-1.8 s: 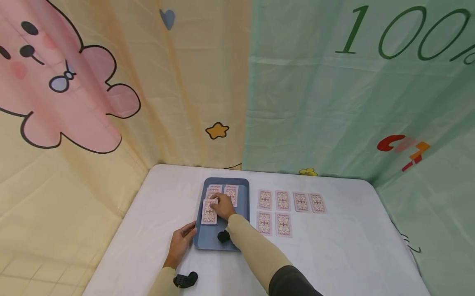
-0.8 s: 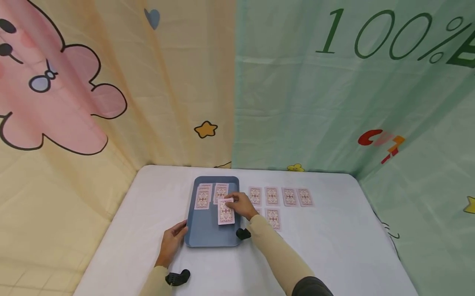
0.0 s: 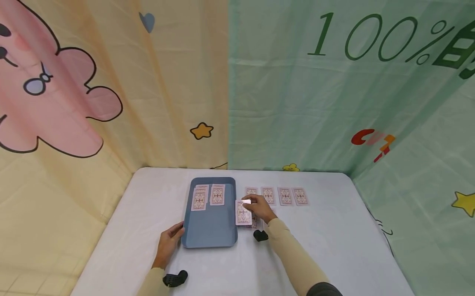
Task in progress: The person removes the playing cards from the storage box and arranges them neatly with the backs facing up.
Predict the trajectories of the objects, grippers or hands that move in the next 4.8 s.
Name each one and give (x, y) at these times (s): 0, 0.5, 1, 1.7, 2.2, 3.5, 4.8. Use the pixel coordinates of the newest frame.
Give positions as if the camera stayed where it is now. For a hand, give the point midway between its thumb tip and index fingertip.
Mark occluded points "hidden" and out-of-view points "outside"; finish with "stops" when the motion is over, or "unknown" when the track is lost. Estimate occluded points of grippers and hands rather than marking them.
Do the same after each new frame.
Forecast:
pink-backed playing card: (243, 212) (253, 213) (270, 215) (288, 218) stops
right hand: (240, 204) (251, 203) (269, 205) (287, 209) (288, 211) (273, 202) (222, 192)

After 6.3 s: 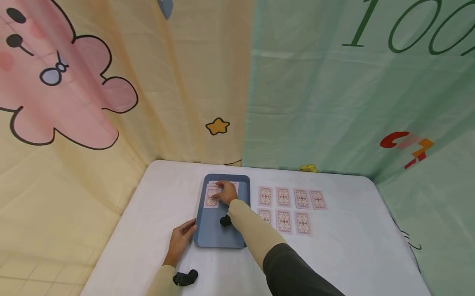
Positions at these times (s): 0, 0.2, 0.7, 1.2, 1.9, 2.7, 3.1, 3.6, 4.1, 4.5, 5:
pink-backed playing card: (212, 197) (211, 197) (211, 199) (211, 203) (210, 206) (221, 206) (230, 207) (244, 212) (260, 212) (271, 211) (286, 214)
right hand: (212, 192) (211, 192) (209, 195) (208, 198) (205, 198) (218, 197) (227, 197) (240, 202) (255, 201) (267, 201) (281, 203)

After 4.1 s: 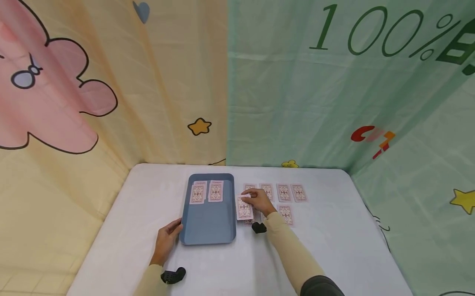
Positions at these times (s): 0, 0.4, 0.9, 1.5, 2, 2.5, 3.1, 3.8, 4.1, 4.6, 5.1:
pink-backed playing card: (244, 207) (255, 206) (269, 207) (283, 210) (297, 212) (304, 215) stops
right hand: (240, 198) (251, 197) (265, 198) (281, 200) (295, 203) (302, 206) (301, 207) (299, 203) (288, 198) (266, 196) (248, 193)

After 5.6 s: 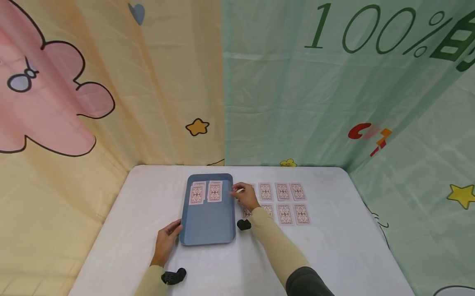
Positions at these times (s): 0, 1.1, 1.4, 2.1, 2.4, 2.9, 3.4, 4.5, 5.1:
pink-backed playing card: (197, 195) (197, 195) (197, 195) (197, 195) (196, 195) (196, 197) (196, 197) (204, 199) (220, 205)
right hand: (229, 192) (210, 188) (203, 188) (197, 189) (196, 190) (194, 192) (194, 193) (202, 190) (217, 195)

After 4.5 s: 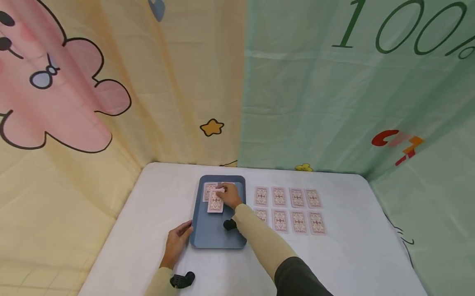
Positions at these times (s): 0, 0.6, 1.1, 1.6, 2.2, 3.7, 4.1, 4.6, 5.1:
pink-backed playing card: (216, 201) (232, 210) (248, 219) (262, 229) (267, 244) (264, 252) stops
right hand: (214, 191) (229, 198) (244, 207) (258, 215) (264, 229) (260, 238) (260, 238) (261, 237) (255, 229)

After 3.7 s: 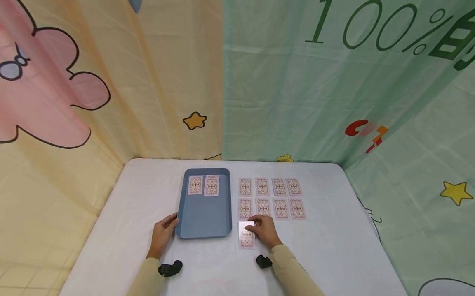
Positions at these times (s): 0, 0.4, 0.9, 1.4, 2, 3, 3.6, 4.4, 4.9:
right hand: (244, 226) (244, 227) (245, 225) (239, 218) (224, 201) (207, 188) (200, 184) (194, 179) (192, 183)

